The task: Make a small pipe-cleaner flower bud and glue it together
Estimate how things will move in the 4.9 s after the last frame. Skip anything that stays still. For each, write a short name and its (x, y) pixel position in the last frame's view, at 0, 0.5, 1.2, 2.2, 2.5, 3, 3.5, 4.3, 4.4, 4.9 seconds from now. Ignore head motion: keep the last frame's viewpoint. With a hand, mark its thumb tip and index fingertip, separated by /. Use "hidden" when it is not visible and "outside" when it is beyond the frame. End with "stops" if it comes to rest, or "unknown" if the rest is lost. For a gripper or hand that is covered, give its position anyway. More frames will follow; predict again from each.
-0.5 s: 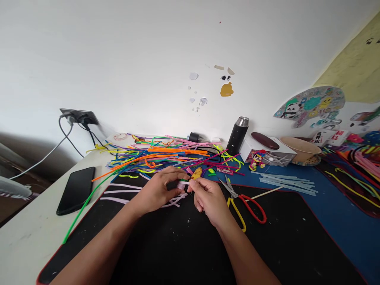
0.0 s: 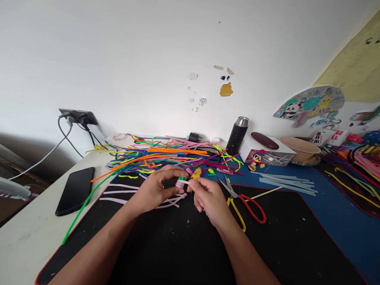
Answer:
green and lilac pipe-cleaner flower bud: (180, 183) (182, 182) (184, 183) (187, 182) (189, 183) (185, 186) stops
left hand: (184, 189)/(189, 177) (186, 191)/(189, 175) (188, 193)/(188, 172) (187, 189)/(191, 167) (191, 192)/(194, 170) (188, 192)/(197, 176) (186, 193)/(194, 176) (186, 194)/(191, 177) (186, 195)/(192, 177) (187, 197)/(191, 175)

